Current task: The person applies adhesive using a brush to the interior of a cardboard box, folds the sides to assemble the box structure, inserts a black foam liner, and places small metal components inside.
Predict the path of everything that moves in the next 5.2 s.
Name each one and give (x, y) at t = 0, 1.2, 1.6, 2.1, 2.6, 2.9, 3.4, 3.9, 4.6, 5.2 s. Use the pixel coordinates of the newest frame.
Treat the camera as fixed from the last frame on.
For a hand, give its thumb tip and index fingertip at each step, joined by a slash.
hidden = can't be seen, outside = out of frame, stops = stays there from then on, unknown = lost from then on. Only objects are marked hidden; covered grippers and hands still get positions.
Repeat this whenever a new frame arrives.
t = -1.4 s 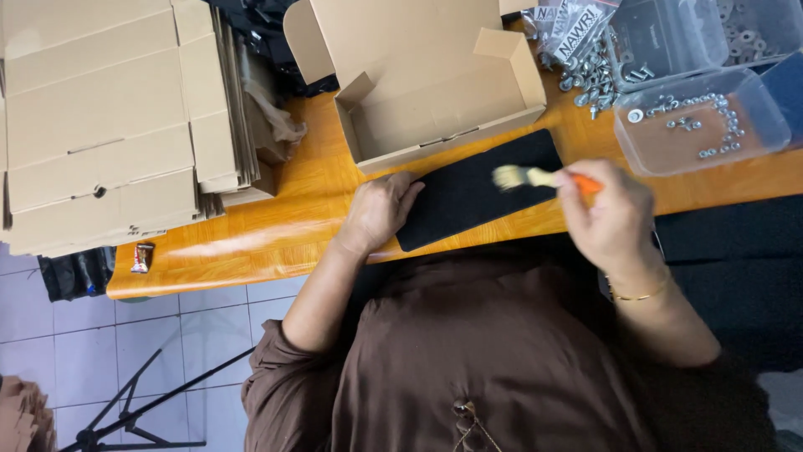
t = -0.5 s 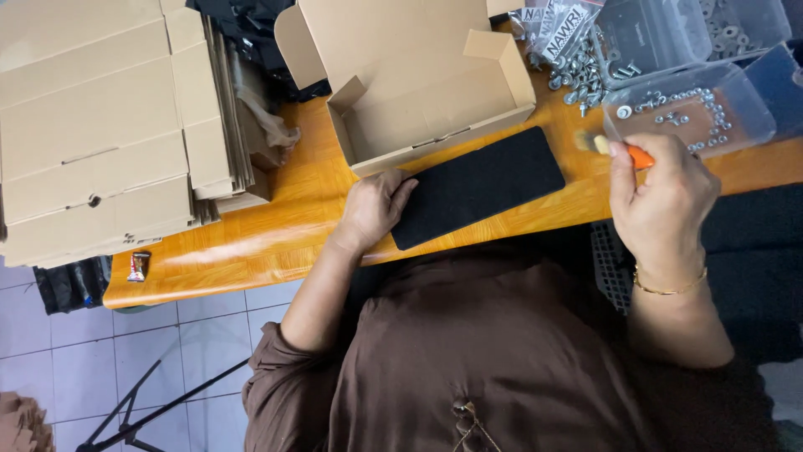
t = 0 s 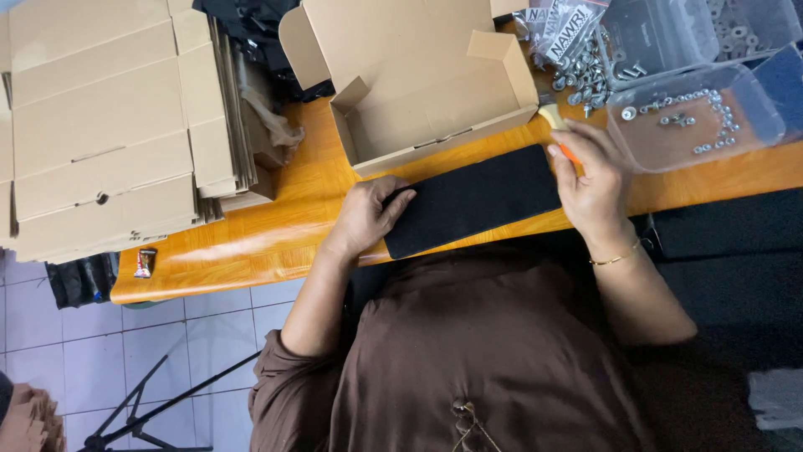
small brush with orange handle: (560, 131) (545, 140) stops
black rectangular foam liner: (474, 201) (434, 104) (424, 104) (430, 106) (432, 106) (437, 94) stops
left hand: (410, 195)/(409, 191) (353, 107)/(346, 101) (362, 98)/(361, 88) (366, 118)/(373, 114) (370, 121)/(374, 116) (403, 95)/(403, 71) (454, 62)/(454, 50) (445, 76)/(445, 66) (438, 76)/(439, 68) (437, 77)/(437, 70)
right hand: (553, 142)/(552, 132) (530, 76)/(528, 53) (509, 58)/(485, 52) (503, 77)/(491, 67) (474, 71)/(489, 71) (563, 24)/outside (567, 60)/(563, 54) (547, 64)/(558, 58) (548, 60)/(560, 46) (570, 76)/(557, 77)

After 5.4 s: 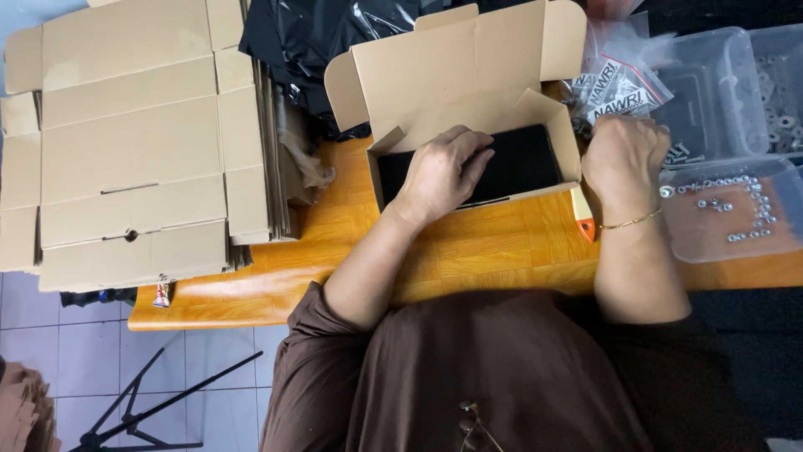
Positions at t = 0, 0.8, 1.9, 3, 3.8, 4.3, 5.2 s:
right hand: (612, 150)/(598, 145) (500, 150)/(503, 149) (486, 156)/(491, 149) (492, 155)/(498, 152) stops

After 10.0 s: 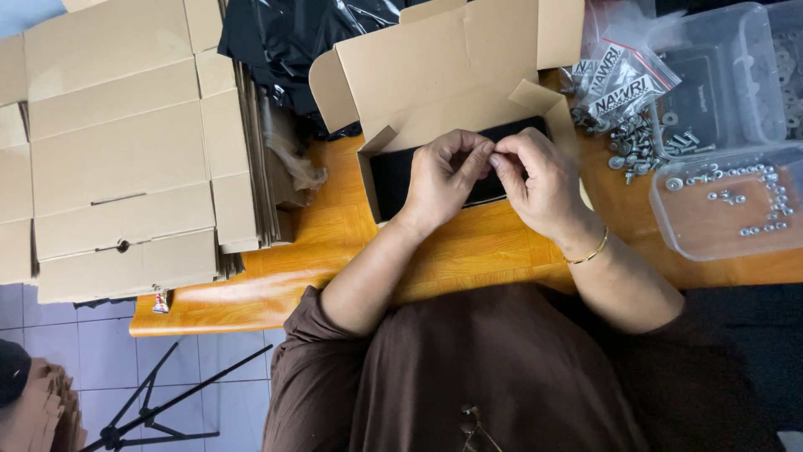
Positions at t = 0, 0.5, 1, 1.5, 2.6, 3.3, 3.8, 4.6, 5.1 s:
small silver bolt: hidden hidden (495, 154) (497, 160) (496, 147) (475, 135) (474, 141) hidden hidden
left hand: (485, 145)/(492, 152) (486, 145)/(493, 155) (487, 142)/(491, 153) (487, 141)/(491, 152) (499, 159)/(497, 141) (478, 141)/(478, 127) (478, 146)/(477, 129) (466, 171)/(471, 158) (433, 169)/(438, 160)

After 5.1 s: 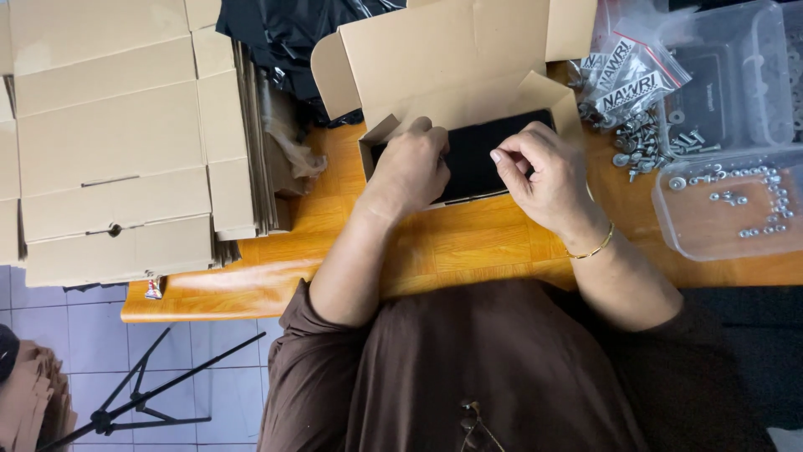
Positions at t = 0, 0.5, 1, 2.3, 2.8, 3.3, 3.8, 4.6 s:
left hand: (435, 161)/(441, 152) (433, 163)/(439, 157) (444, 175)/(438, 155) (525, 184)/(525, 161) (545, 215)/(544, 197) (561, 239)/(562, 225) (570, 246)/(570, 235) (583, 238)/(592, 227)
right hand: (496, 148)/(499, 154) (498, 149)/(502, 155) (509, 153)/(512, 160) (707, 193)/(715, 175) (720, 190)/(729, 187) (710, 198)/(723, 191) (753, 193)/(765, 180) (665, 148)/(673, 116)

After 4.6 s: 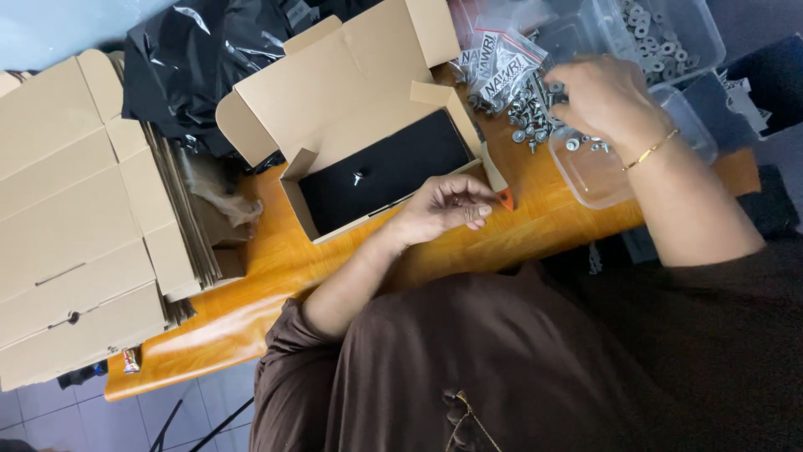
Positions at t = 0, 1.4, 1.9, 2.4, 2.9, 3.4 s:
small silver bolt: hidden hidden (486, 199) (490, 211) (488, 209) (485, 217)
left hand: (488, 213)/(496, 201) (494, 215)/(493, 222) (482, 205)/(496, 206) (488, 221)/(495, 215) (487, 219)/(501, 211) (490, 226)/(485, 216)
right hand: (549, 115)/(549, 86) (484, 218)/(464, 174) (638, 107)/(639, 92) (677, 41)/(677, 35) (651, 128)/(652, 123) (634, 53)/(644, 29)

